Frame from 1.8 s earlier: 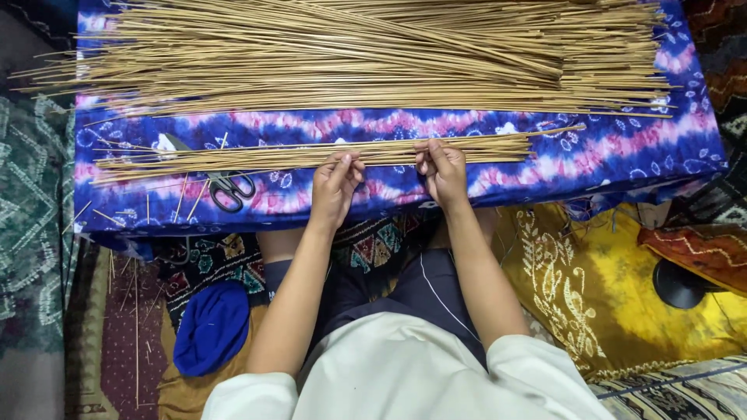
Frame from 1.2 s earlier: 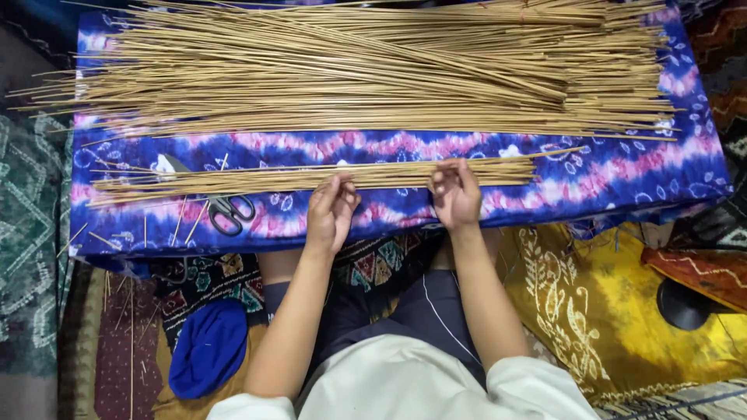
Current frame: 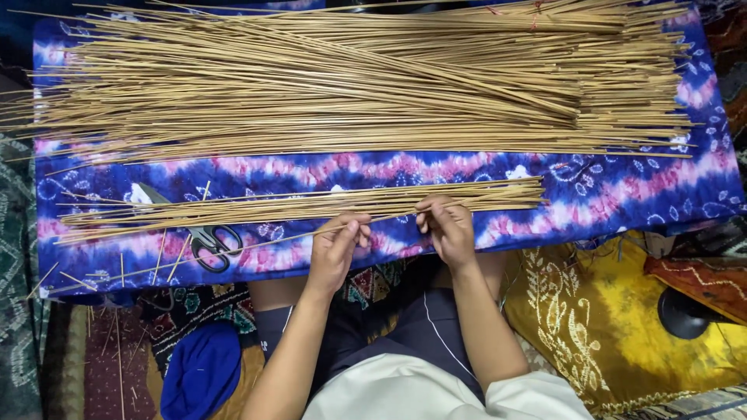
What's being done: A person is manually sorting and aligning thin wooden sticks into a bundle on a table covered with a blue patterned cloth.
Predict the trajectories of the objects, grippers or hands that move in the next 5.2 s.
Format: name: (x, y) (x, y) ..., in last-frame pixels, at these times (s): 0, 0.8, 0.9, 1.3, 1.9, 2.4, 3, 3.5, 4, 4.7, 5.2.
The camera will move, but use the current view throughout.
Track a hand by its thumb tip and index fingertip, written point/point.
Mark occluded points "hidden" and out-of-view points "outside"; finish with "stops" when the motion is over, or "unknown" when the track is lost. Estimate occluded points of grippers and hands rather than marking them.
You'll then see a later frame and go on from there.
thin tan wooden stick: (282, 240) (271, 225) (267, 237) (264, 239) (265, 236) (266, 234) (264, 232) (262, 223) (269, 195) (265, 190) (262, 195)
left hand: (356, 221)/(368, 217) (341, 213)/(351, 206) (353, 218)/(363, 210) (350, 217)/(361, 209) (347, 215)/(359, 208) (347, 215)/(359, 208) (352, 216)/(362, 210) (338, 210)/(349, 203) (330, 183)/(343, 178) (319, 178)/(330, 172) (327, 181)/(338, 176)
right hand: (437, 203)/(420, 207) (448, 195)/(429, 198) (447, 194)/(430, 198) (440, 194)/(425, 199) (448, 194)/(428, 197) (448, 193)/(431, 196) (428, 201)/(413, 202) (447, 190)/(431, 191) (459, 165)/(443, 165) (462, 157)/(444, 158) (460, 158)/(440, 161)

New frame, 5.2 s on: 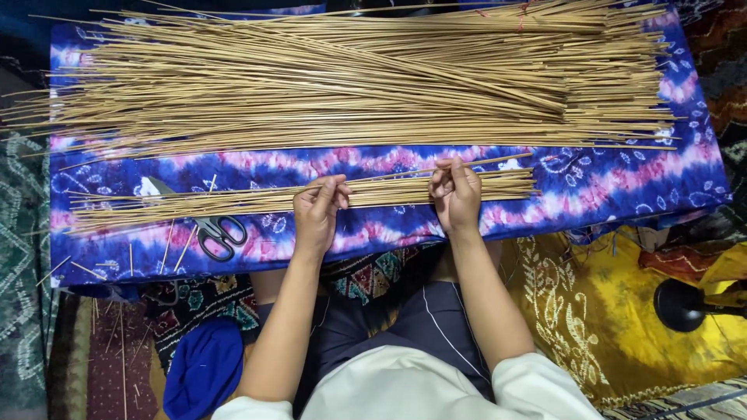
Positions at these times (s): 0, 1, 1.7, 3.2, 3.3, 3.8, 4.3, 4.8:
thin tan wooden stick: (268, 194) (255, 192) (248, 203) (242, 197) (243, 207) (245, 195) (244, 199) (251, 192)
left hand: (331, 180)/(341, 176) (334, 182)/(344, 177) (340, 185)/(348, 183) (324, 189)/(335, 184) (346, 192)/(354, 188) (336, 185)/(341, 183) (335, 185)/(340, 185) (325, 181)/(335, 179)
right hand: (458, 158)/(439, 161) (450, 170)/(430, 172) (445, 172)/(424, 175) (467, 174)/(451, 175) (439, 180)/(426, 183) (442, 178)/(429, 181) (442, 174)/(428, 178) (471, 169)/(452, 172)

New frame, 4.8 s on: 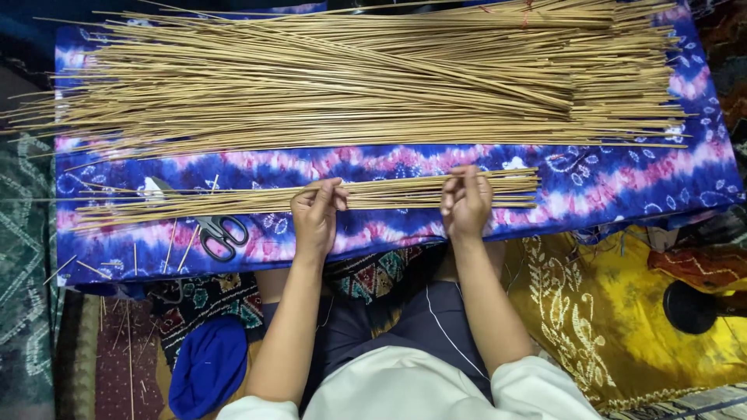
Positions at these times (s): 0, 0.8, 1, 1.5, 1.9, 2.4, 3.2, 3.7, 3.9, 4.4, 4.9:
thin tan wooden stick: (254, 192) (281, 192) (283, 191) (318, 183) (333, 186) (350, 191) (387, 189) (419, 186) (396, 182) (357, 190) (301, 192)
left hand: (328, 181)/(338, 179) (332, 183)/(341, 180) (333, 183)/(341, 180) (317, 182)/(325, 181) (324, 185)/(333, 182) (339, 186)/(348, 182) (347, 192)/(353, 186) (344, 192)/(352, 189) (314, 186)/(320, 184) (341, 190)/(348, 189) (333, 185)/(339, 187)
right hand: (475, 168)/(455, 171) (448, 172)/(432, 173) (452, 172)/(437, 174) (467, 169)/(449, 170) (445, 172)/(428, 176) (450, 173)/(433, 174) (445, 176)/(430, 177) (458, 174)/(444, 174) (480, 170)/(459, 172) (445, 177)/(428, 181) (457, 174)/(442, 177)

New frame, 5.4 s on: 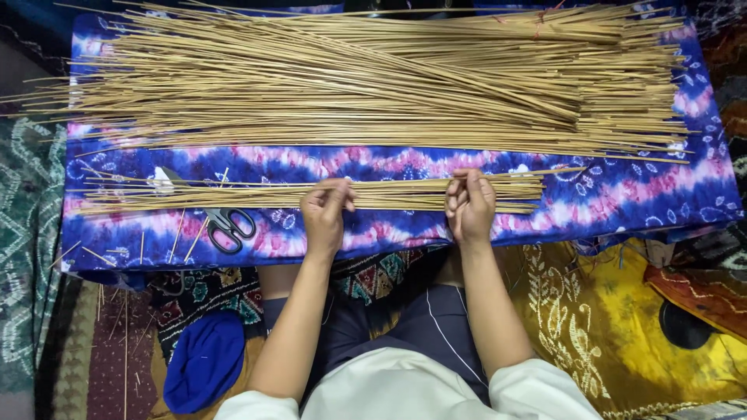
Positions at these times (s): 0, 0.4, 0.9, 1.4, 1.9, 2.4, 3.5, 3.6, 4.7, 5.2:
thin tan wooden stick: (313, 189) (266, 199) (254, 196) (249, 196) (248, 194) (239, 198) (234, 200) (235, 197) (230, 198) (228, 203)
left hand: (345, 182)/(350, 183) (365, 190)/(368, 186) (362, 188)/(368, 183) (351, 184)/(359, 180) (346, 181)/(356, 178) (352, 184)/(360, 180) (353, 186)/(361, 181) (352, 186)/(360, 180) (357, 194)/(365, 183) (354, 188)/(364, 182)
right hand: (474, 172)/(457, 171) (448, 178)/(431, 180) (456, 180)/(443, 178) (469, 173)/(453, 174) (479, 173)/(458, 171) (473, 173)/(450, 171) (467, 174)/(450, 173) (460, 175)/(444, 175) stops

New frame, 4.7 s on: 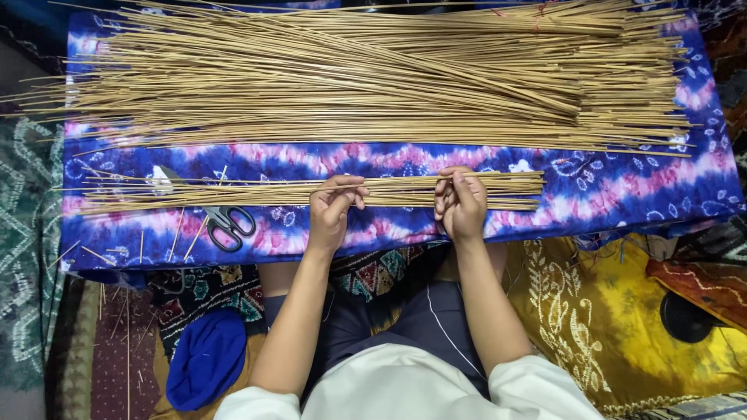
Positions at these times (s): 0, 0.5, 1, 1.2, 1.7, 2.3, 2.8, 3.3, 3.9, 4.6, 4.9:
thin tan wooden stick: (226, 196) (224, 201) (224, 201) (224, 201) (224, 195) (223, 203) (221, 195) (220, 190) (220, 193) (220, 206) (220, 217)
left hand: (354, 191)/(362, 180) (351, 185)/(361, 178) (353, 189)/(361, 184) (354, 194)/(361, 184) (352, 183)/(360, 178) (354, 186)/(364, 183) (360, 185)/(367, 182) (353, 182)/(359, 191) (347, 179)/(358, 181) (358, 183)/(363, 186) (363, 188)/(358, 195)
right hand: (459, 173)/(444, 173) (458, 174)/(445, 171) (460, 176)/(449, 174) (460, 176)/(448, 174) (458, 175)/(443, 173) (456, 178)/(437, 176) (451, 180)/(435, 180) (439, 189)/(423, 188) (455, 180)/(440, 179) (461, 173)/(447, 174) (458, 174)/(445, 177)

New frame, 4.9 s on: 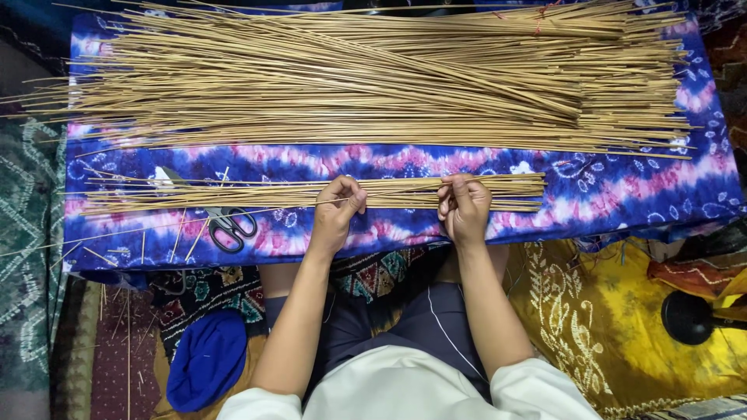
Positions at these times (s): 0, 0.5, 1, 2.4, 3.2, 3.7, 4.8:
thin tan wooden stick: (222, 217) (224, 217) (224, 220) (220, 192) (221, 190) (230, 195) (286, 211)
left hand: (365, 190)/(360, 197) (366, 189)/(360, 202) (371, 193)/(356, 204) (349, 181)/(356, 180) (349, 180)/(357, 178) (354, 184)/(364, 183) (360, 195)/(364, 192)
right hand: (459, 177)/(447, 180) (459, 177)/(446, 180) (460, 176)/(447, 179) (466, 177)/(449, 176) (455, 182)/(438, 185) (436, 182)/(431, 177) (486, 192)/(483, 191)

